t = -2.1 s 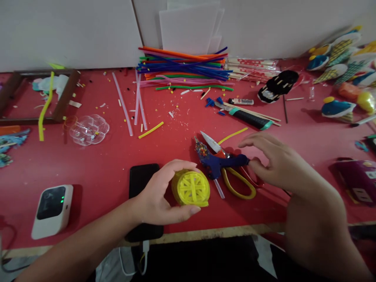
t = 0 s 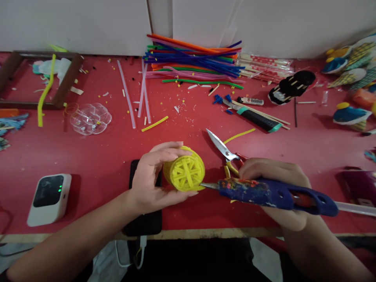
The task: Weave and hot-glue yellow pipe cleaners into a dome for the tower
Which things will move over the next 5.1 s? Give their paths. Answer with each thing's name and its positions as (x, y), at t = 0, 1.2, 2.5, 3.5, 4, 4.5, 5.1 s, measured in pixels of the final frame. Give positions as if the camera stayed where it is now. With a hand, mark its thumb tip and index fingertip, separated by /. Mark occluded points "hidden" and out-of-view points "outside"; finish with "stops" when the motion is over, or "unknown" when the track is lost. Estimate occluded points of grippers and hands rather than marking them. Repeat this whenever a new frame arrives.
blue hot glue gun: (270, 194) (270, 196) (292, 163) (302, 162) stops
left hand: (195, 196)/(185, 159) (193, 189)/(184, 162) (188, 181)/(182, 151) (189, 186)/(185, 152) (189, 194)/(191, 158) (184, 189)/(186, 157) (185, 187)/(187, 157)
right hand: (254, 195)/(250, 192) (254, 193)/(252, 191) (310, 162)/(294, 148) (202, 182)/(201, 165) (203, 183)/(197, 166) stops

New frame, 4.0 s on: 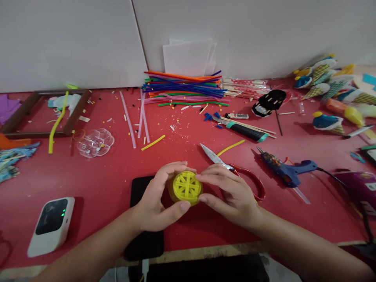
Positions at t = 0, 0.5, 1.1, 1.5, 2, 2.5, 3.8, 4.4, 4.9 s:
left hand: (190, 208)/(188, 172) (184, 203)/(183, 172) (185, 202)/(184, 172) (185, 200)/(182, 171) (186, 196)/(185, 170) (186, 198)/(186, 174) (190, 202)/(184, 173) (191, 201)/(182, 174) (186, 200)/(181, 171)
right hand: (200, 196)/(193, 180) (200, 197)/(194, 180) (200, 195)/(193, 180) (200, 195)/(195, 181) (199, 201)/(200, 180) (198, 197)/(201, 183) (200, 195)/(199, 184) (199, 193)/(200, 184) (198, 201)/(203, 175)

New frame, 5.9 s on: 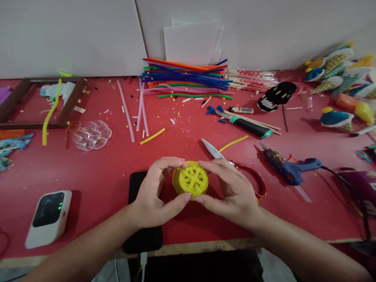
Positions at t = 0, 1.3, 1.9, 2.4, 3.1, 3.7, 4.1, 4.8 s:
yellow pipe-cleaner tower: (191, 180) (215, 178) (198, 189) stops
left hand: (186, 197)/(181, 166) (181, 90)/(182, 89) (185, 56)/(192, 74) (159, 46)/(185, 67) (141, 60)/(171, 71) unknown
right hand: (195, 197)/(198, 164) (228, 186)/(224, 160) (204, 221)/(200, 167) (209, 125)/(209, 133) (185, 99)/(186, 109) (158, 125)/(154, 130) (183, 88)/(180, 99) (185, 106)/(182, 114)

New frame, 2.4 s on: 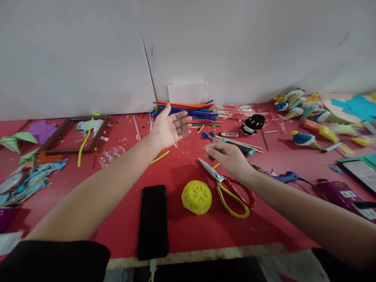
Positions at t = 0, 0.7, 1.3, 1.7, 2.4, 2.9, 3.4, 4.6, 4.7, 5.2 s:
left hand: (169, 102)/(185, 113) (157, 110)/(176, 116) unknown
right hand: (202, 148)/(205, 153) (185, 132)/(187, 137) (168, 149)/(165, 152) (184, 126)/(182, 131) (186, 135)/(184, 140) (189, 145)/(178, 144) (188, 146)/(176, 138) (192, 133)/(192, 137) (191, 133)/(192, 138) (187, 133)/(190, 138)

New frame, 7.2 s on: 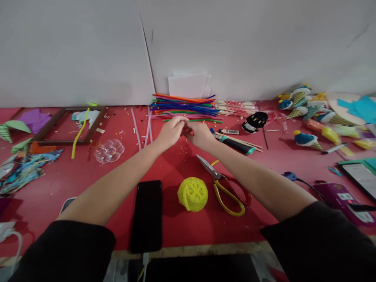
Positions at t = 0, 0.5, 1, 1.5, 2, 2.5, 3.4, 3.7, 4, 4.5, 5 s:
yellow pipe-cleaner tower: (193, 194) (193, 194) (193, 194) (193, 194) (193, 194) (193, 194) (195, 194) (188, 182) (188, 183) (189, 184) (191, 186)
left hand: (181, 125)/(189, 124) (183, 147)/(191, 149) (194, 150)/(202, 130) (179, 101)/(188, 116) (194, 135)/(193, 132) (185, 124)/(184, 134) (192, 209)/(203, 174) (197, 196)/(189, 167) (194, 195)/(188, 168) (195, 196)/(188, 169) (192, 196)/(191, 171)
right hand: (185, 133)/(181, 133) (175, 131)/(174, 128) (199, 95)/(175, 119) (205, 87)/(175, 115) (214, 98)/(188, 104) (194, 113)/(195, 120) (205, 209)/(212, 200) (201, 198)/(206, 198) (199, 198)/(200, 195) (202, 197)/(200, 199) (203, 195)/(203, 197)

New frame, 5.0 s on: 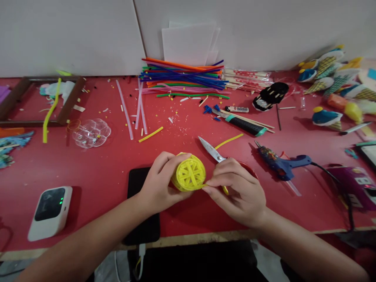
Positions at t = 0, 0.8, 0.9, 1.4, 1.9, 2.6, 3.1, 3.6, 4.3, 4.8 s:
yellow pipe-cleaner tower: (189, 174) (195, 180) (195, 179) (197, 186) (193, 192) (194, 175) (192, 174) (193, 174) (195, 170) (197, 171)
left hand: (190, 184)/(191, 157) (184, 198)/(198, 161) (185, 202)/(196, 162) (193, 190)/(199, 186) (190, 184)/(201, 165) (201, 198)/(198, 163) (197, 192)/(195, 162) (199, 192)/(196, 162) (199, 189)/(199, 160) (189, 177)/(195, 164)
right hand: (205, 185)/(206, 189) (201, 194)/(198, 164) (201, 194)/(198, 165) (203, 193)/(201, 166) (204, 190)/(202, 167) (208, 190)/(204, 190) (208, 186)/(201, 186) (207, 186)/(201, 186) (205, 186)/(201, 177) (203, 183)/(204, 164)

